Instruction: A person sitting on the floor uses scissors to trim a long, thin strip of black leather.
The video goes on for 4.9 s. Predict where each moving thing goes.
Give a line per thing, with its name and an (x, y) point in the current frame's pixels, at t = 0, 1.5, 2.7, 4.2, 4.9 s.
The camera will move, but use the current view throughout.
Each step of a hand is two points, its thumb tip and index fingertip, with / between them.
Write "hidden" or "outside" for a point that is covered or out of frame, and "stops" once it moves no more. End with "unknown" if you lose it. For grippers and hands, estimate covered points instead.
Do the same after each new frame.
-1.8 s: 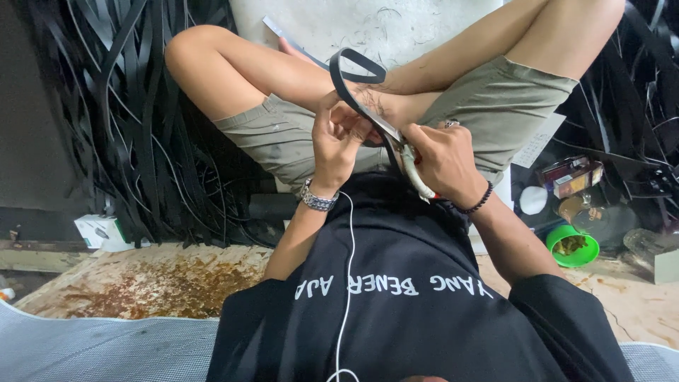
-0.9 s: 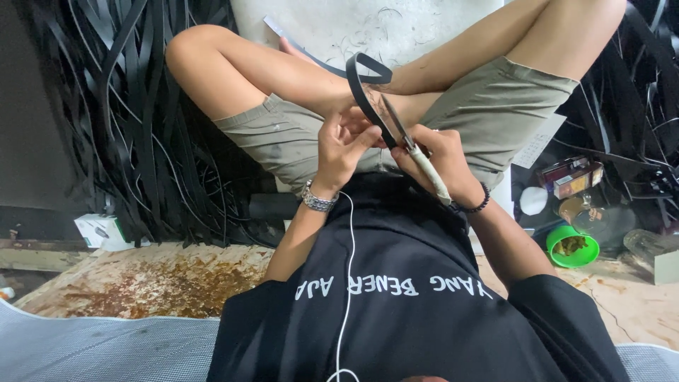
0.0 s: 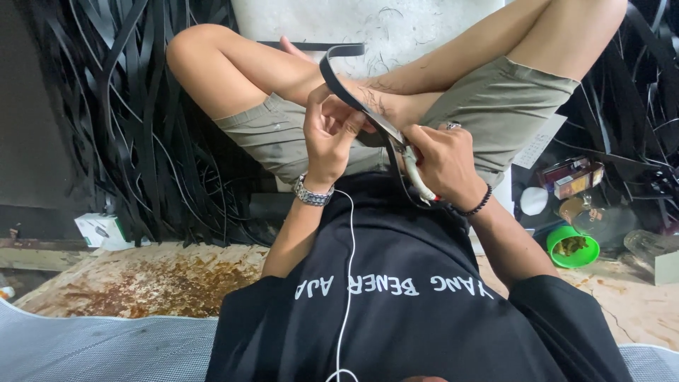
long black leather strip: (350, 100) (367, 119) (361, 105) (369, 118) (370, 120)
scissors with white wrapped handle: (406, 153) (420, 142) (408, 157) (406, 152) (421, 180)
left hand: (363, 113)/(342, 80) (374, 130)/(352, 93) (357, 111)/(336, 75) (371, 126)/(350, 88) (339, 88)/(314, 46)
right hand: (405, 146)/(413, 150) (402, 144)/(408, 143) (400, 158)/(406, 148) (397, 155)/(405, 147) (410, 199)/(415, 183)

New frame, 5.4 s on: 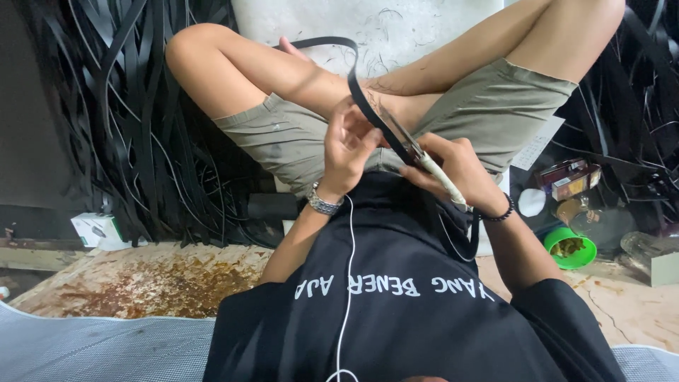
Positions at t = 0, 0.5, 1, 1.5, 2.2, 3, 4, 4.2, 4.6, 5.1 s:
long black leather strip: (382, 129) (379, 130) (386, 142) (389, 146) (392, 150) (397, 155) (384, 143) stops
scissors with white wrapped handle: (422, 158) (416, 155) (408, 159) (410, 160) (408, 155) (422, 142) (406, 154) stops
left hand: (381, 132)/(361, 91) (361, 112)/(348, 77) (351, 108)/(330, 80) (357, 114)/(334, 85) (370, 124)/(349, 92) (379, 133)/(359, 103) (363, 116)/(337, 83) (364, 118)/(340, 84) (368, 124)/(345, 90) (375, 129)/(355, 95)
right hand: (405, 170)/(414, 159) (398, 165)/(407, 158) (390, 167)/(401, 145) (398, 162)/(402, 147) (415, 148)/(417, 155) (403, 142)/(414, 152) (407, 151)/(414, 154) (412, 147)/(411, 152) (407, 148)/(411, 158) (403, 152)/(409, 152)

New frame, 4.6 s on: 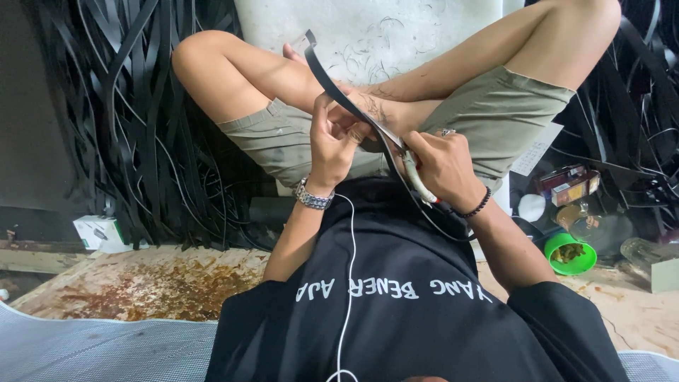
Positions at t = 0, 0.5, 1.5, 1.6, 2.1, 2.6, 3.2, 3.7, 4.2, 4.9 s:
left hand: (369, 123)/(346, 90) (375, 129)/(356, 95) (359, 111)/(342, 78) (363, 112)/(344, 82) (371, 124)/(353, 88) (377, 126)/(360, 90) (380, 132)/(365, 95) (344, 100)/(317, 62) (361, 119)/(334, 82) (366, 124)/(345, 87)
right hand: (407, 148)/(411, 158) (403, 152)/(410, 152) (390, 155)/(401, 145) (392, 156)/(405, 151) (394, 153)/(408, 150) (401, 152)/(413, 151) (391, 151)/(402, 154) (401, 152)/(408, 142) (402, 148)/(410, 155) (414, 140)/(406, 144)

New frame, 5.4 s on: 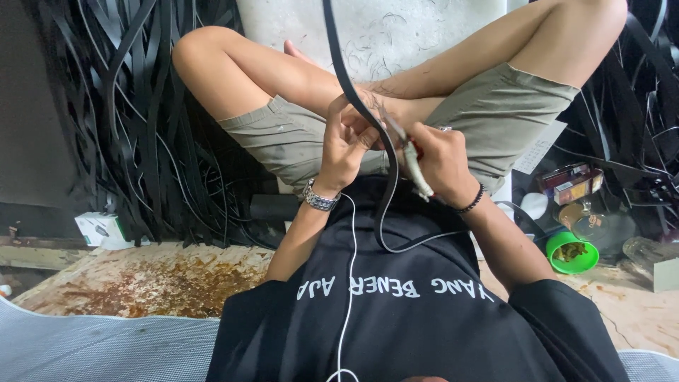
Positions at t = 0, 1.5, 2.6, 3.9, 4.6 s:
long black leather strip: (392, 159) (396, 161) (398, 164) (394, 175) (405, 181)
scissors with white wrapped handle: (408, 152) (405, 151) (420, 142) (403, 149) (406, 147)
left hand: (375, 128)/(356, 87) (367, 112)/(350, 78) (381, 130)/(373, 94) (367, 111)/(347, 77) (374, 121)/(355, 80)

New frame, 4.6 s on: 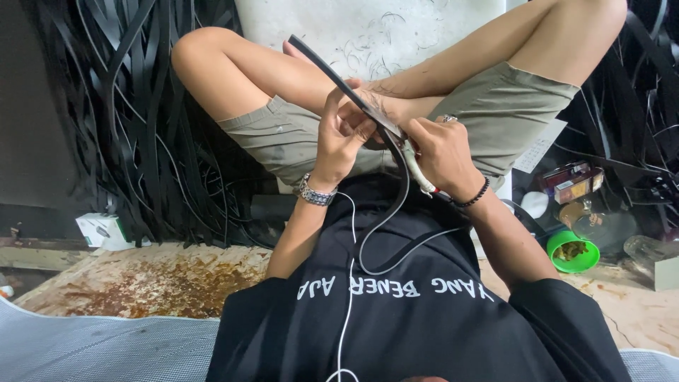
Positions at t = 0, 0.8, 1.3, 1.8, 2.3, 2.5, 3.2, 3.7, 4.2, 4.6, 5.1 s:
long black leather strip: (405, 180) (411, 179) (414, 181) (395, 191) (411, 186) (415, 186) (422, 189) (417, 185) (408, 182) (408, 180) (407, 172)
scissors with white wrapped handle: (405, 146) (420, 138) (428, 131) (406, 146) (407, 144) (408, 142) (418, 140) (424, 131) (403, 142) stops
left hand: (374, 120)/(355, 80) (389, 130)/(376, 88) (358, 106)/(337, 63) (366, 107)/(347, 74) (374, 117)/(358, 78) (375, 119)/(357, 76) (386, 126)/(375, 84) (352, 105)/(330, 64) (361, 109)/(339, 77) (365, 113)/(347, 82) (372, 116)/(357, 84)
right hand: (407, 138)/(413, 145) (396, 139)/(408, 145) (408, 124)/(419, 119) (401, 143)/(415, 146) (415, 133)/(419, 144) (414, 136)/(421, 145) (395, 143)/(410, 149) (407, 136)/(412, 137) (391, 142)/(408, 137) (394, 138)/(412, 140) (399, 136)/(411, 136)

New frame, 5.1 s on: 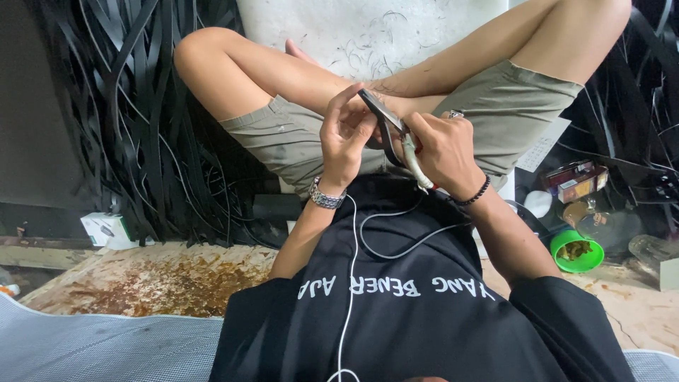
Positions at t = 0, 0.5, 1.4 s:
scissors with white wrapped handle: (406, 142) (410, 140) (411, 105)
left hand: (373, 117)/(358, 85) (377, 120)/(365, 85) (359, 102)/(363, 97)
right hand: (400, 137)/(413, 137) (404, 136)/(416, 135) (411, 114)/(423, 101)

